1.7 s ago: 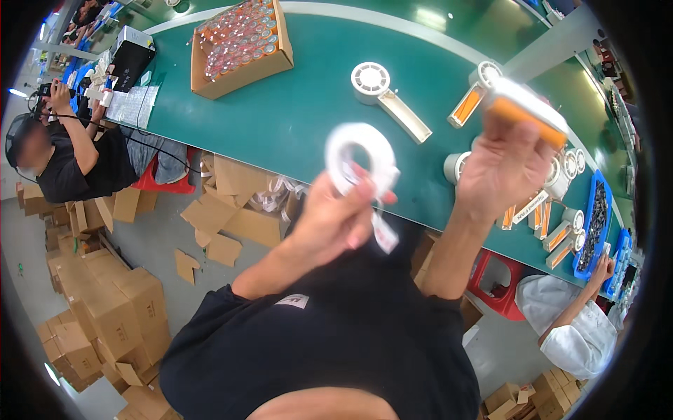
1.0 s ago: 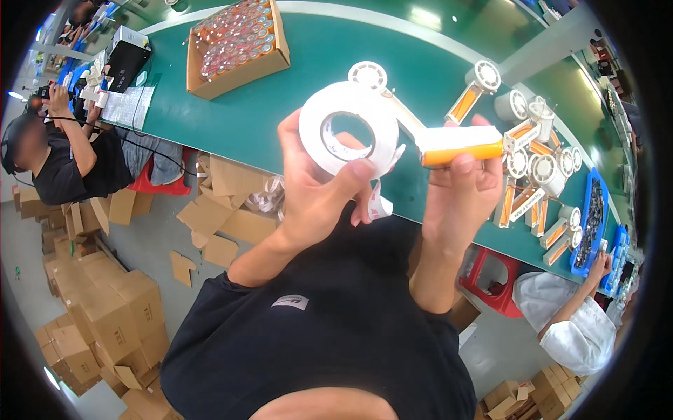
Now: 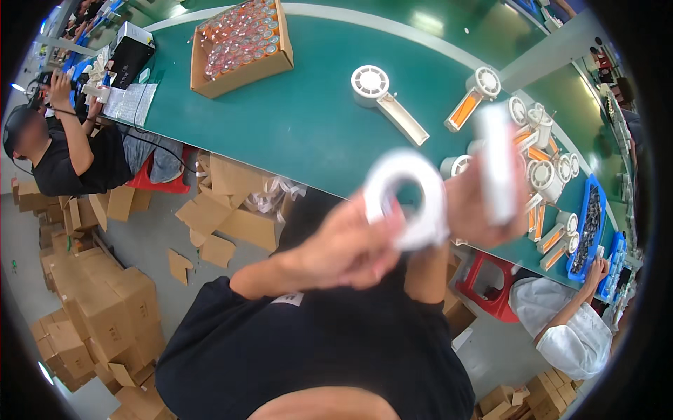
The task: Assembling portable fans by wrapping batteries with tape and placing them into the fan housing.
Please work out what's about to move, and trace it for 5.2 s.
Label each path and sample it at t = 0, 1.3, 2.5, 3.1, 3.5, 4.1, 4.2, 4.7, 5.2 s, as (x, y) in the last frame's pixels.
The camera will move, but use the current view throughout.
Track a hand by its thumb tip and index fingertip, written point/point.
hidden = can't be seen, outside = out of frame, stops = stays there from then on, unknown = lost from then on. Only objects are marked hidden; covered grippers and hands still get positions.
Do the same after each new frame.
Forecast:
white tape roll: (405, 199) (350, 171) (282, 111) stops
orange battery with wire: (497, 163) (464, 169) (435, 142) (386, 155) (375, 151) (368, 152) (367, 150) (379, 155) (427, 189)
white fan housing: (386, 101) (386, 101) (387, 124) (356, 135) (351, 130) (353, 132) (354, 132) (350, 120) (438, 160)
left hand: (395, 214)/(410, 209) (336, 197)/(347, 152) (385, 111)/(389, 89) (376, 122)/(379, 103) (375, 122)/(380, 102) (372, 123)/(378, 105) (372, 123)/(380, 105) (371, 126)/(377, 104) (277, 110)/(276, 92)
right hand: (478, 155)/(518, 164) (476, 175)/(469, 116) (435, 156)/(453, 123) (406, 177)/(411, 141) (394, 175)/(388, 141) (428, 202)/(394, 165) (433, 207)/(399, 177) (402, 191)/(402, 169) (421, 198)/(442, 195)

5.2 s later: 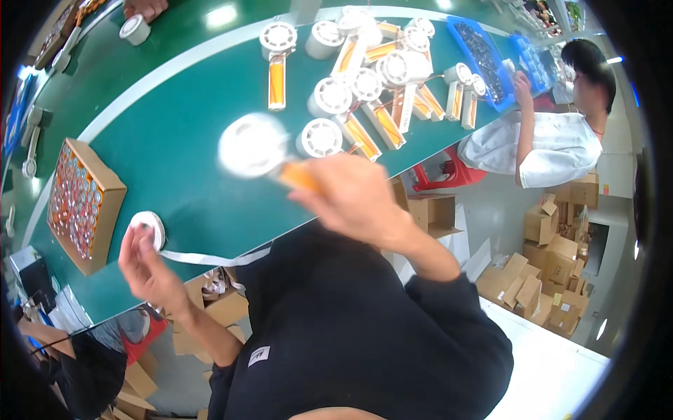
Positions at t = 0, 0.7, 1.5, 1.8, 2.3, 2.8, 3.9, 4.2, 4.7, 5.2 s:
white tape roll: (147, 231) (147, 231) (147, 231) (147, 231) (147, 231) (146, 228) (72, 241) (151, 224) (187, 199) (199, 206)
orange battery with wire: (301, 177) (466, 102) (474, 124) stops
white fan housing: (276, 163) (472, 92) (477, 111) stops
orange battery with wire: hidden hidden hidden (61, 241) (138, 217) (263, 187) (202, 258) (230, 211) (247, 190) (247, 186)
left hand: (140, 242)/(128, 228) (123, 262)/(132, 250) (64, 216)/(64, 221) (38, 222)/(40, 231) (108, 198)/(99, 211) (139, 223)/(126, 214) (70, 265)/(66, 231) (143, 250)/(133, 225) (188, 220)/(165, 206) (216, 221)/(181, 193)
right hand: (298, 197)/(313, 177) (448, 77)/(461, 86) (471, 92)/(473, 91) (470, 82)/(471, 80) (157, 218)/(138, 169) (251, 197)/(241, 177) (205, 281)/(184, 254) (220, 232)/(214, 191) (236, 211)/(232, 173) (240, 204)/(229, 169)

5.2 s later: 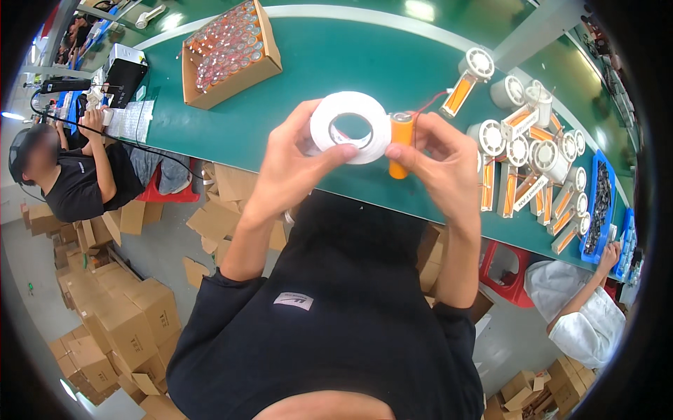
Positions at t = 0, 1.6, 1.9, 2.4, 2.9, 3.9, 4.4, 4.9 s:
white tape roll: (350, 128) (367, 159) (324, 135) (342, 144) (320, 169) (294, 116) (289, 113) (289, 113)
orange battery with wire: (400, 145) (436, 132) (467, 97) (431, 127) (420, 165) (374, 172) (386, 156) (373, 157)
left hand: (356, 149)/(343, 108) (365, 171)/(402, 188) (344, 154)/(346, 164) (353, 164)/(350, 163) (338, 176)/(334, 167) (300, 120)/(275, 114) outside outside
right hand: (386, 153)/(395, 124) (434, 121)/(478, 98) (494, 107)/(470, 65) (437, 135)/(423, 81) (422, 175)/(413, 112) (380, 187)/(367, 149) (385, 156)/(390, 130) (368, 162)/(385, 134)

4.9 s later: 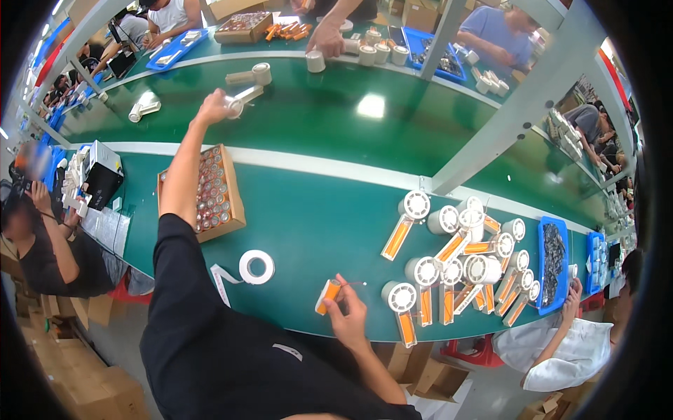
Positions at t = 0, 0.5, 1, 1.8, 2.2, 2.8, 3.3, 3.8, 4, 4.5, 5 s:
orange battery with wire: (328, 296) (368, 305) (365, 314) (377, 306) (379, 307) (365, 312) (367, 316) (356, 315) (345, 312) (365, 315) (355, 316)
white fan housing: (241, 101) (316, 271) (325, 298) (318, 303) (309, 301) (309, 304) (306, 308) stops
left hand: (235, 114)/(223, 93) (311, 239)/(313, 232) (324, 301)/(324, 249) (326, 293)/(321, 276) (322, 279)/(315, 264) (328, 282)/(330, 267) (332, 281)/(333, 270) stops
right hand: (324, 300)/(337, 276) (372, 309)/(381, 281) (372, 317)/(376, 289) (389, 307)/(382, 285) (375, 314)/(396, 289) (360, 317)/(371, 293) (364, 323)/(372, 301) (356, 321)/(355, 300) (348, 321)/(341, 302) (364, 321)/(373, 305) (356, 323)/(354, 304)

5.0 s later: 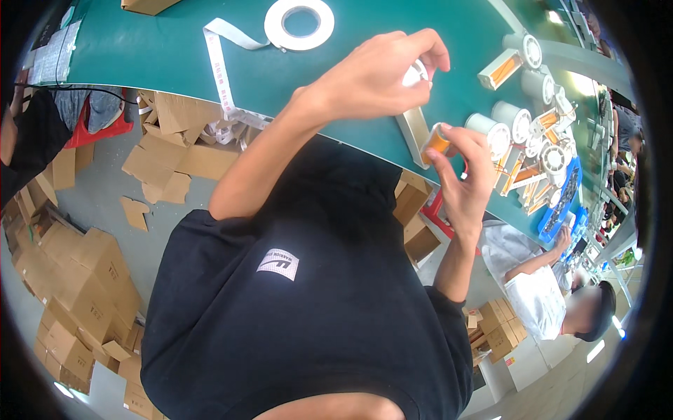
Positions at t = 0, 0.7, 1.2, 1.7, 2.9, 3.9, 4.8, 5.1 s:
orange battery with wire: (436, 144) (420, 137) (442, 155) (437, 149) (420, 135) (545, 243) (541, 235) (541, 235)
white fan housing: (411, 110) (412, 110) (412, 113) (414, 113) (415, 111) (554, 241) (548, 231) (548, 231)
left hand: (426, 81)/(437, 67) (426, 82)/(437, 66) (424, 85)/(438, 71) (426, 84)/(439, 71) (418, 87)/(434, 64) (239, 12)/outside outside unknown
right hand: (429, 154)/(446, 128) (426, 142)/(417, 120) (440, 165)/(459, 154) (440, 159)/(449, 138) (423, 147)/(413, 119) (536, 233)/(544, 239) (539, 227)/(538, 235) (554, 254)/(554, 258)

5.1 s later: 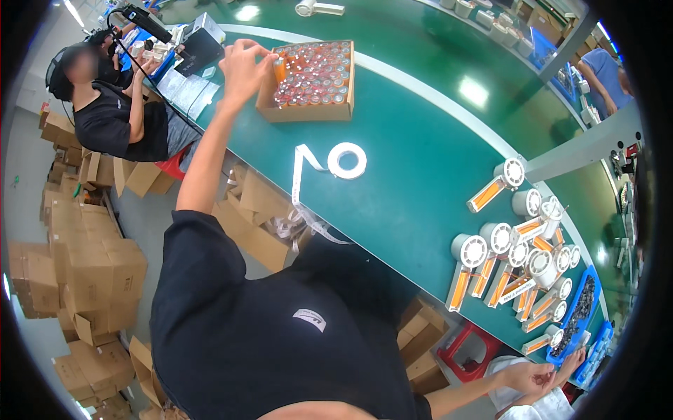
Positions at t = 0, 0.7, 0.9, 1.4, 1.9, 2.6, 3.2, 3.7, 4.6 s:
white tape roll: (347, 161) (347, 161) (347, 161) (375, 149) (384, 136) (382, 179) (394, 201) (388, 207) (405, 205)
orange battery with wire: (280, 69) (394, 207) (406, 218) (388, 227) (368, 229) (426, 228) (430, 226) (419, 232) (459, 222)
left hand: (272, 57)/(265, 56) (381, 184)/(390, 167) (360, 146)/(374, 126) (372, 145)/(367, 133) (373, 136)/(380, 131) (377, 186)/(371, 168) (390, 210)/(378, 185) (386, 217)/(385, 188) (414, 229)/(409, 206)
right hand: (554, 361)/(556, 367) (379, 210)/(391, 189) (400, 213)/(407, 206) (383, 227)/(388, 212) (358, 239)/(365, 221) (419, 225)/(431, 211) (422, 225)/(436, 206) (409, 233)/(419, 210) (468, 224)/(472, 206)

